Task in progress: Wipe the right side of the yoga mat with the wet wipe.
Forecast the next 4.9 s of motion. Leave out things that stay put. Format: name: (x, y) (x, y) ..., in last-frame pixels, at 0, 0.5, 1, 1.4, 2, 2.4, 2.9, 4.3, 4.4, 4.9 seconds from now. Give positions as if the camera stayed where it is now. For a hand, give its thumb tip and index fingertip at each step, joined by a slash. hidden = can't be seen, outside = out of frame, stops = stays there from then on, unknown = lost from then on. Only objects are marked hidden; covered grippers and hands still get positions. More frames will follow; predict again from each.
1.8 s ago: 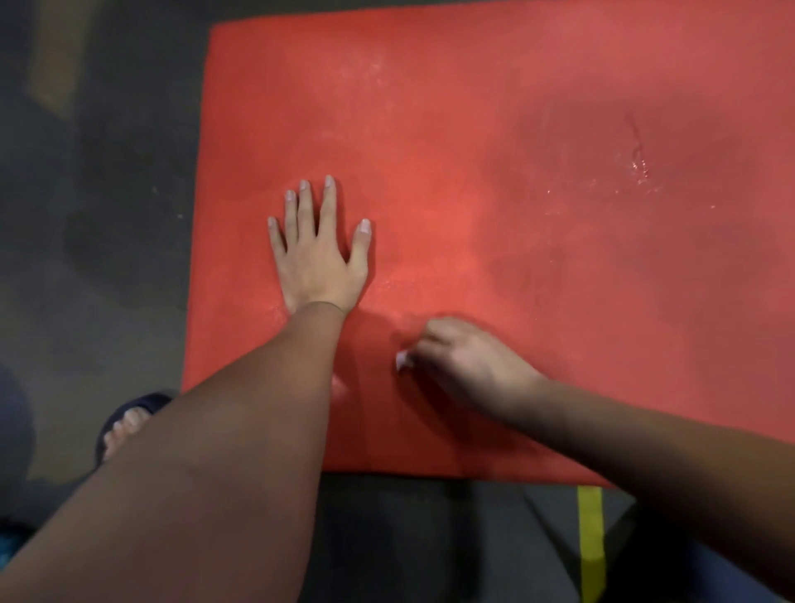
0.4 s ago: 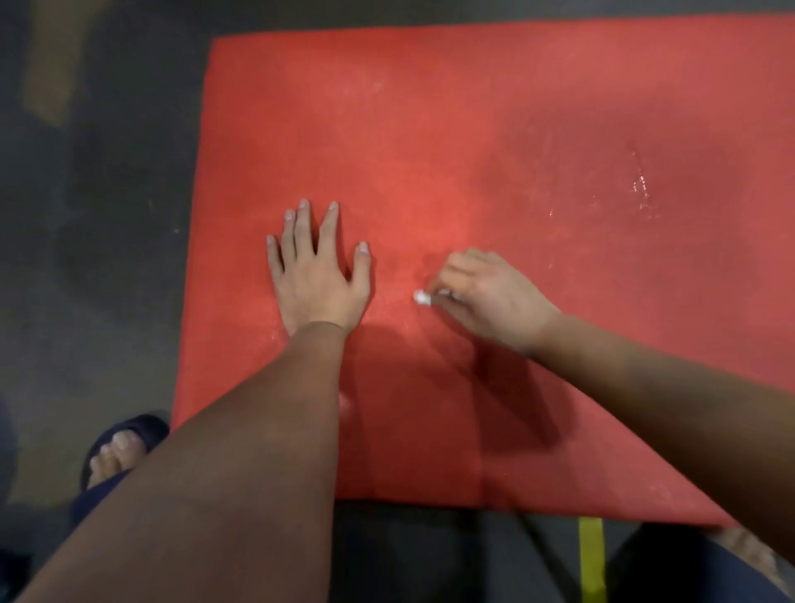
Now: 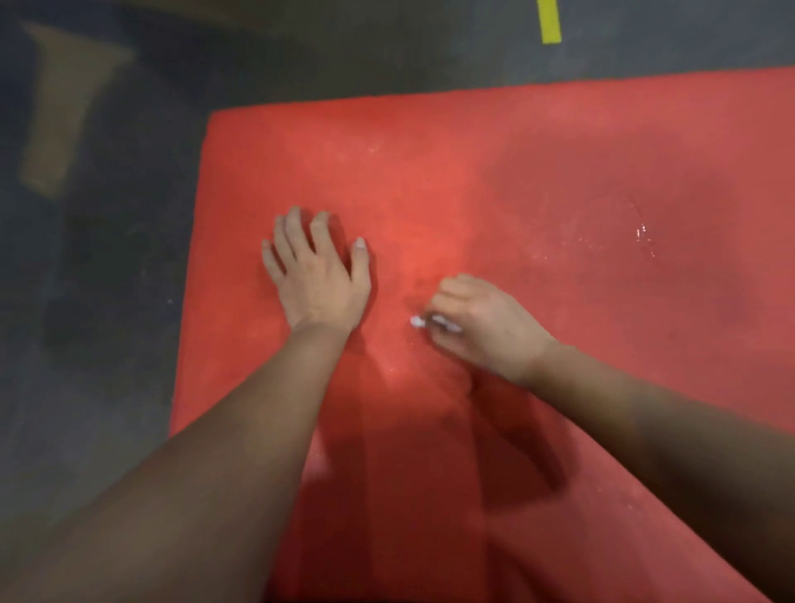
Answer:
white wet wipe: (427, 322) (413, 192) (419, 168) (420, 115) (424, 109) (427, 129) (431, 196) (299, 251) (270, 223) (242, 267)
red yoga mat: (509, 311) (509, 311) (509, 311) (509, 311) (509, 311) (509, 311) (509, 311) (486, 325) (456, 290) (375, 288)
left hand: (355, 245)/(318, 221) (360, 238)/(324, 197) (359, 240)/(323, 200) (359, 240)/(323, 200) (356, 237)/(324, 198) (355, 237)/(324, 199) (356, 236)/(324, 200) (196, 233)/(173, 281) (136, 178)/(115, 234) (107, 272)/(61, 285)
right hand: (425, 322)/(435, 326) (424, 196)/(424, 195) (426, 173)/(432, 169) (427, 116)/(429, 122) (433, 109)/(436, 112) (439, 132)/(439, 130) (445, 195)/(441, 196) (302, 240)/(331, 253) (271, 220)/(296, 231) (255, 265)/(262, 269)

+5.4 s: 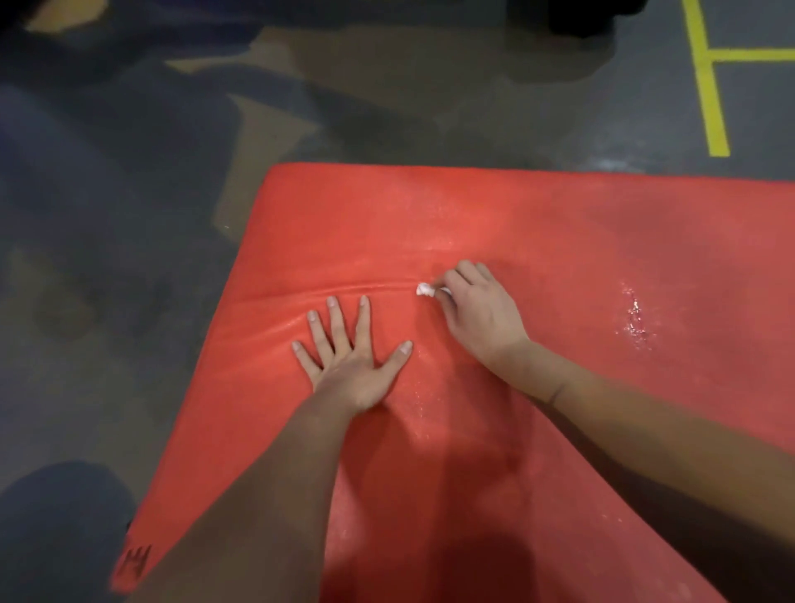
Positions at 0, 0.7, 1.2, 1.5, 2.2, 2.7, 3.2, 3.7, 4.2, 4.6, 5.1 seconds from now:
white wet wipe: (427, 290) (441, 168) (443, 224) (416, 293) (391, 402) (389, 472) (383, 541) outside (409, 445) (413, 402) (422, 372)
left hand: (409, 343)/(362, 297) (412, 342)/(364, 295) (410, 339)/(364, 292) (402, 342)/(367, 302) (350, 415)/(341, 374) (370, 408)/(344, 366) (370, 410)/(343, 366) (365, 414)/(341, 373) (357, 415)/(339, 373) (356, 414)/(336, 372) (382, 321)/(365, 292)
right hand: (444, 291)/(444, 292) (455, 164)/(454, 169) (448, 223)/(451, 226) (435, 292)/(424, 291) (406, 407)/(398, 404) (402, 472)/(399, 472) (393, 540)/(401, 545) outside (424, 445)/(423, 442) (432, 404)/(433, 403) (437, 375)/(439, 369)

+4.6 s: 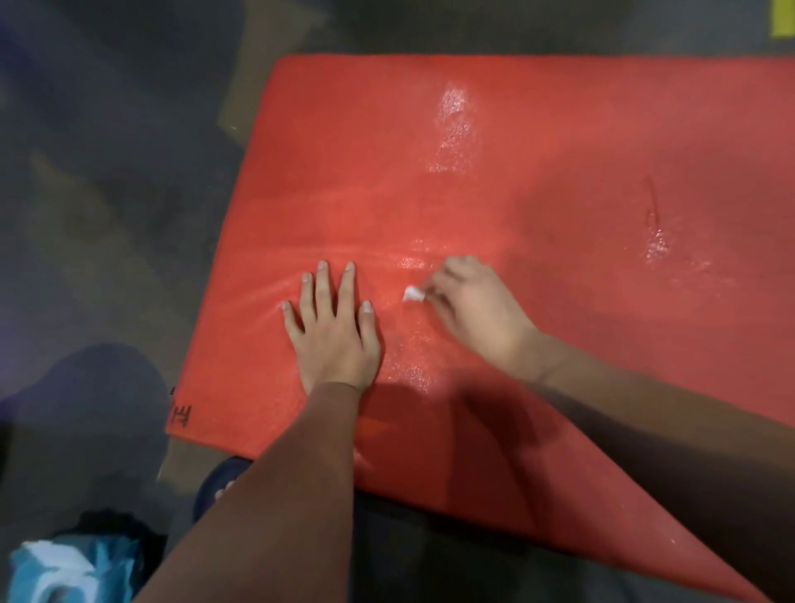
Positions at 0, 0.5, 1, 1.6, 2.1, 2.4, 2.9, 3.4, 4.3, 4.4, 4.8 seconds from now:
white wet wipe: (415, 293) (425, 267) (438, 198) (441, 127) (448, 65) (473, 66) (456, 122) (451, 175) (431, 275) (414, 323) (404, 383)
left hand: (360, 305)/(342, 266) (388, 216)/(371, 188) (388, 215)/(370, 177) (389, 216)/(368, 178) (390, 216)/(369, 179) (389, 216)/(368, 178) (389, 216)/(368, 179) (391, 214)/(371, 180) (354, 303)/(342, 271) stops
right hand: (433, 295)/(435, 295) (439, 269)/(443, 265) (449, 196)/(450, 203) (451, 130)/(457, 133) (459, 64)/(462, 68) (472, 58)/(486, 73) (467, 124)/(471, 128) (466, 175)/(464, 177) (442, 279)/(439, 276) (425, 328)/(422, 327) (405, 382)/(415, 390)

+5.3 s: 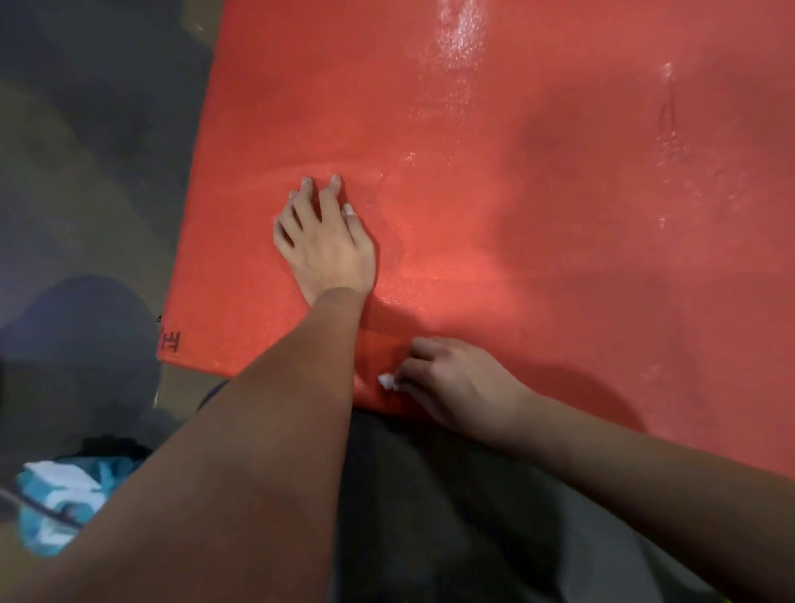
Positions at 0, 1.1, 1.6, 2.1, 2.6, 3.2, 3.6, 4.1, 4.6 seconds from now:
white wet wipe: (388, 382) (426, 225) (429, 222) (450, 161) (478, 24) (470, 14) outside outside (501, 66)
left hand: (341, 215)/(328, 187) (339, 214)/(325, 188) (387, 148)/(374, 108) (391, 135)/(370, 93) (397, 136)/(371, 92) stops
right hand: (391, 383)/(406, 386) (441, 226)/(442, 225) (446, 220)/(448, 219) (469, 151)/(466, 165) (492, 24)/(493, 28) (479, 13)/(484, 20) outside outside (517, 65)/(519, 77)

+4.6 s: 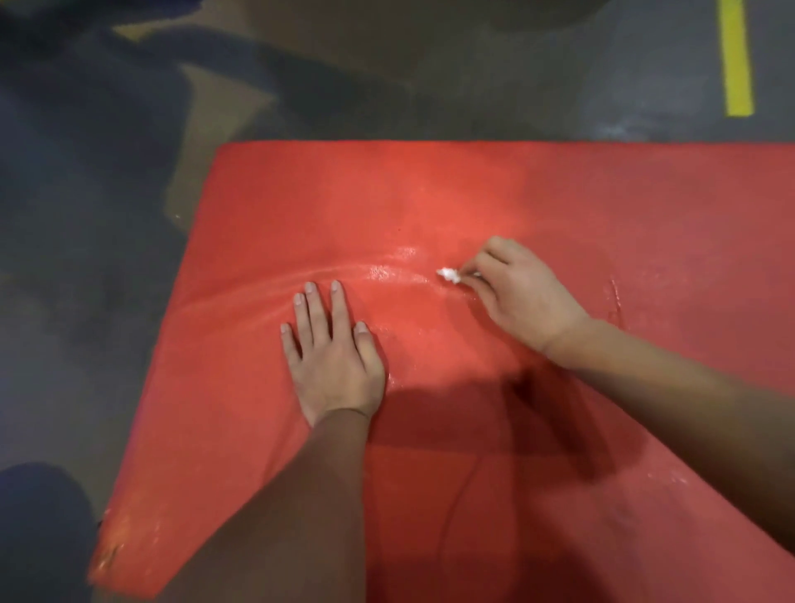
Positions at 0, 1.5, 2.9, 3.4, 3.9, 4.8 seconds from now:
white wet wipe: (450, 275) (408, 474) (434, 585) (445, 451) (445, 453) (448, 303)
left hand: (354, 330)/(329, 287) (356, 443)/(331, 395) (354, 442)/(329, 395) (353, 433)/(331, 400) (400, 331)/(383, 286) (400, 329)/(380, 280)
right hand: (464, 278)/(468, 281) (423, 481)/(422, 480) (450, 585)/(464, 573) (464, 457)/(472, 448) (463, 458)/(467, 448) (457, 306)/(463, 308)

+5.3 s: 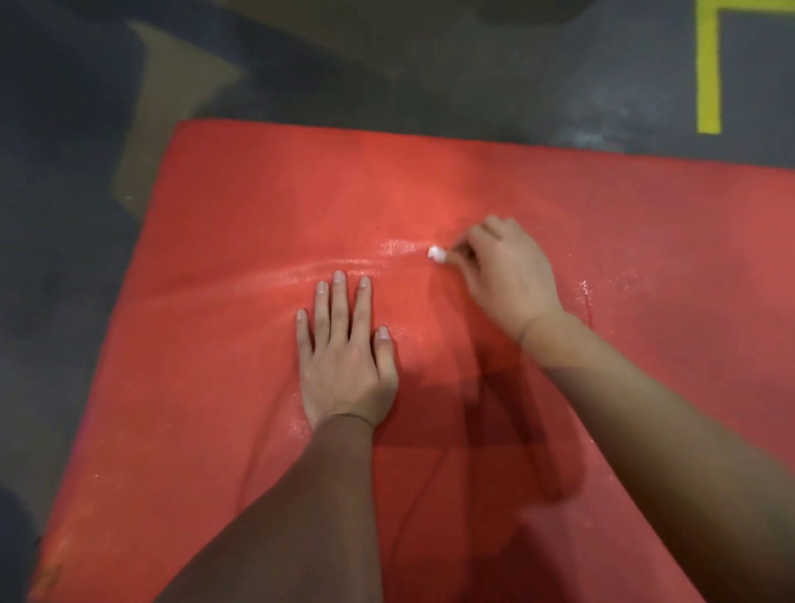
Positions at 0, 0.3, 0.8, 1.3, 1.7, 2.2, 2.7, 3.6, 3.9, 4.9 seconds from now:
white wet wipe: (439, 254) (429, 232) (435, 189) (476, 162) (480, 172) (455, 262) (461, 304) (424, 444) (429, 419) outside
left hand: (376, 334)/(356, 280) (375, 333)/(356, 282) (376, 333)/(357, 282) (375, 334)/(357, 282) (373, 334)/(356, 282) (375, 331)/(356, 279) (376, 331)/(356, 278) (343, 455)/(329, 398) stops
right hand: (441, 251)/(460, 257) (440, 236)/(448, 240) (452, 188)/(456, 193) (502, 169)/(488, 167) (504, 177)/(491, 176) (482, 264)/(468, 266) (486, 311)/(473, 305) (435, 453)/(424, 443) (436, 425)/(440, 426) outside

